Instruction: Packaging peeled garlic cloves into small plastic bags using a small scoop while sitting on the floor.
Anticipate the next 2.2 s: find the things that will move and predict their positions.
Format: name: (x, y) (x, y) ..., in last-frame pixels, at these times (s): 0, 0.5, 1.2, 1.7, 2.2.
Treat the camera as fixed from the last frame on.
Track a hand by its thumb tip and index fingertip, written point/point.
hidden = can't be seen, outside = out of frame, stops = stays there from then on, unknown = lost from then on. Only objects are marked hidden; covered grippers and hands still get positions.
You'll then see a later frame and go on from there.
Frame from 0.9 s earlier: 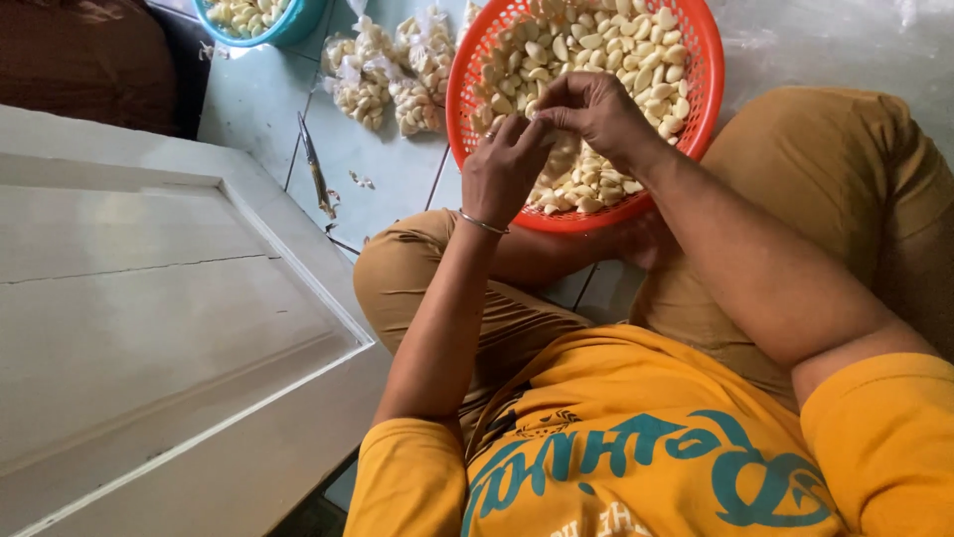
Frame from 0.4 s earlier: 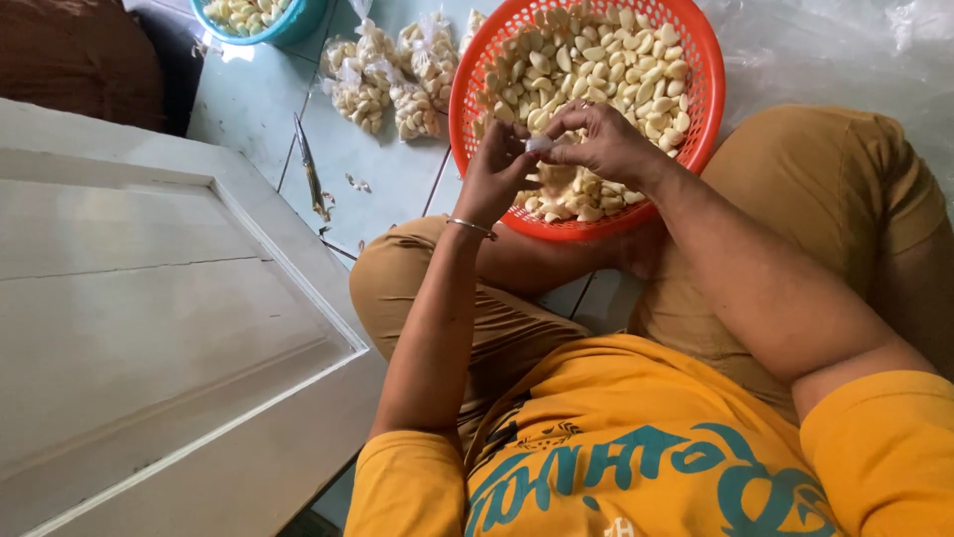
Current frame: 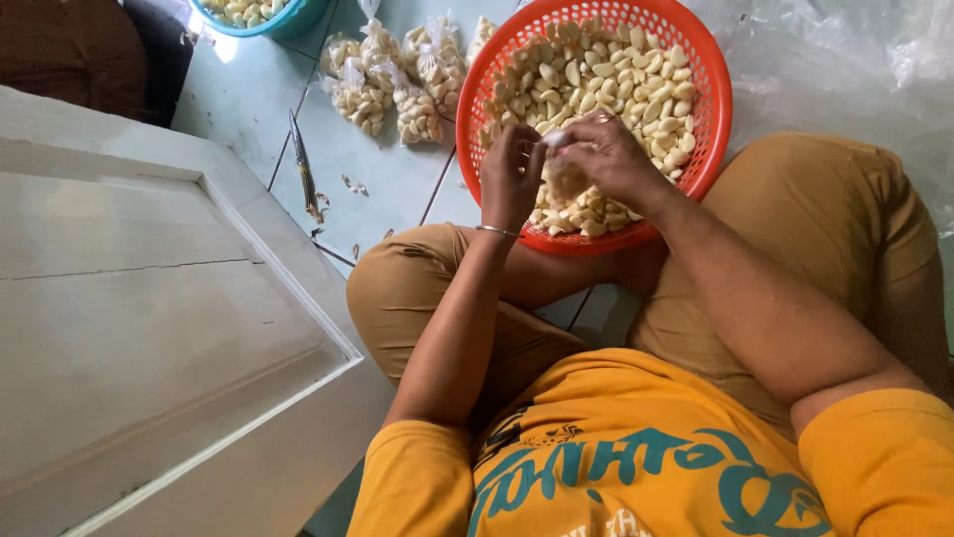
small clear plastic bag of peeled garlic: (565, 172) (524, 102) (447, 46) (444, 58) (444, 58)
left hand: (541, 142)/(535, 135) (497, 80)/(503, 84) (442, 45)/(435, 30) (556, 420)/(603, 407) (651, 528)/(632, 528)
right hand: (564, 157)/(558, 156) (556, 114)/(554, 83) (560, 135)/(556, 123) (570, 134)/(567, 126) (669, 376)/(645, 379)

